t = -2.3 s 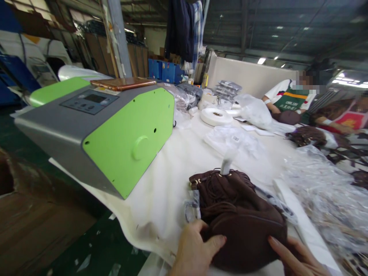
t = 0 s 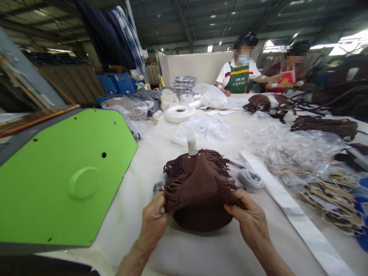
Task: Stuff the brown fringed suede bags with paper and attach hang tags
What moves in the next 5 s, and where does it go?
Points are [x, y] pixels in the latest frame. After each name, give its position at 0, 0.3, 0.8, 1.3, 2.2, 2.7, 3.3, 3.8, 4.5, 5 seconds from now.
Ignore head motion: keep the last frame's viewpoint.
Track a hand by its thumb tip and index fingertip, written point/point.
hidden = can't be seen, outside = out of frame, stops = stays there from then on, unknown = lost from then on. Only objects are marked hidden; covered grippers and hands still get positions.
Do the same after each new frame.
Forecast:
brown fringed suede bag: [200, 189] [194, 195] [194, 196] [194, 196] [194, 195] [194, 195] [193, 195] [194, 193] [191, 195] [192, 192]
left hand: [170, 207]/[170, 213] [167, 211]/[170, 216] [170, 207]/[172, 214] [165, 213]/[171, 217] [160, 213]/[167, 212] [192, 222]/[210, 216] [192, 231]/[200, 223] [187, 236]/[194, 224] [164, 220]/[175, 210] [191, 210]/[197, 196]
right hand: [223, 208]/[223, 201] [218, 210]/[218, 202] [218, 209]/[217, 204] [218, 209]/[219, 213] [226, 215]/[215, 216] [226, 217]/[210, 213] [226, 213]/[219, 214] [201, 221]/[195, 205] stops

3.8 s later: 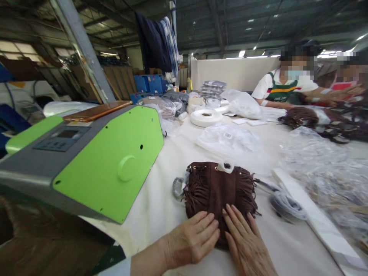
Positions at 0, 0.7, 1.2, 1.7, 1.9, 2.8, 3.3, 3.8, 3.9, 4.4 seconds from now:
left hand: [212, 244]/[219, 234] [189, 220]/[199, 213] [214, 218]/[222, 205] [211, 215]/[221, 198] [211, 216]/[219, 197] [194, 177]/[192, 165] [196, 174]/[200, 169] [176, 156]/[176, 156] [178, 161]/[183, 159] [175, 167]/[180, 169]
right hand: [225, 233]/[219, 213] [227, 233]/[220, 216] [228, 233]/[221, 215] [229, 250]/[218, 232] [266, 242]/[268, 226] [215, 206]/[214, 190] stops

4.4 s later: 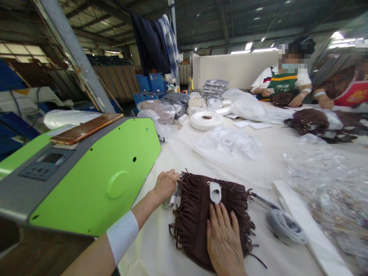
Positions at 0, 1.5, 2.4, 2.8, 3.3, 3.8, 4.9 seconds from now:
left hand: [171, 178]/[176, 180] [187, 201]/[187, 205] [183, 224]/[183, 223] [186, 221]/[183, 221] [181, 221]/[180, 223] [186, 212]/[184, 216] [178, 224]/[176, 220]

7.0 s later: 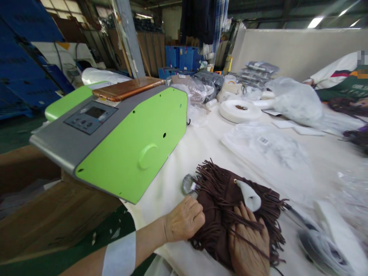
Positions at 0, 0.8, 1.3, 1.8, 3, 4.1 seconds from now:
brown fringed suede bag: [236, 215] [233, 214] [236, 216] [232, 216] [230, 221] [237, 217]
left hand: [202, 216]/[201, 219] [206, 226]/[206, 227] [206, 221]/[205, 221] [183, 221]/[204, 207] [217, 200]/[218, 180] [236, 223]/[239, 213]
right hand: [236, 224]/[233, 208] [235, 223]/[231, 210] [232, 223]/[231, 208] [229, 224]/[226, 214] [230, 220]/[231, 205] [285, 242]/[281, 218]

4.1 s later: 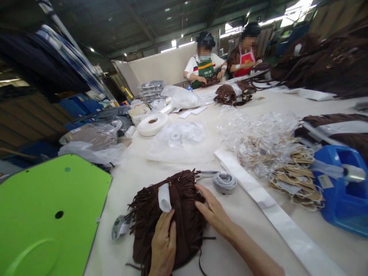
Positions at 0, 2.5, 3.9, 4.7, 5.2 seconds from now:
left hand: [172, 223]/[174, 212] [172, 222]/[175, 218] [174, 233]/[177, 227] [183, 224]/[178, 218] [185, 225]/[179, 218]
right hand: [197, 205]/[195, 188] [195, 230]/[198, 227] [214, 240]/[205, 244] [202, 228]/[209, 234] [205, 231]/[214, 238]

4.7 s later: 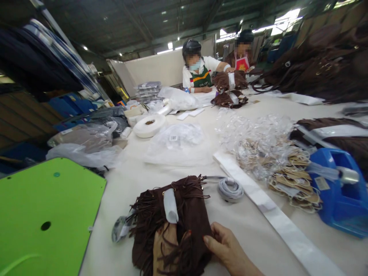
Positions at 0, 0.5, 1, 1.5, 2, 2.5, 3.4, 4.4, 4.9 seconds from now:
brown fringed suede bag: [171, 225] [174, 229] [174, 228] [173, 226] [175, 229] [174, 231] [174, 232] [176, 232] [173, 230]
left hand: [184, 230]/[179, 224] [186, 231]/[180, 224] [186, 233]/[179, 231] [186, 233]/[180, 227] [186, 243]/[182, 234] [196, 242]/[184, 229] [181, 233]/[184, 226] [168, 233]/[167, 214] [170, 234]/[173, 216]
right hand: [206, 236]/[212, 241] [209, 238]/[218, 245] [203, 248]/[201, 238] [209, 247]/[204, 236] [211, 249]/[213, 238] [206, 217]/[202, 197] [202, 204]/[198, 193] [185, 230]/[183, 217] [189, 202]/[178, 198]

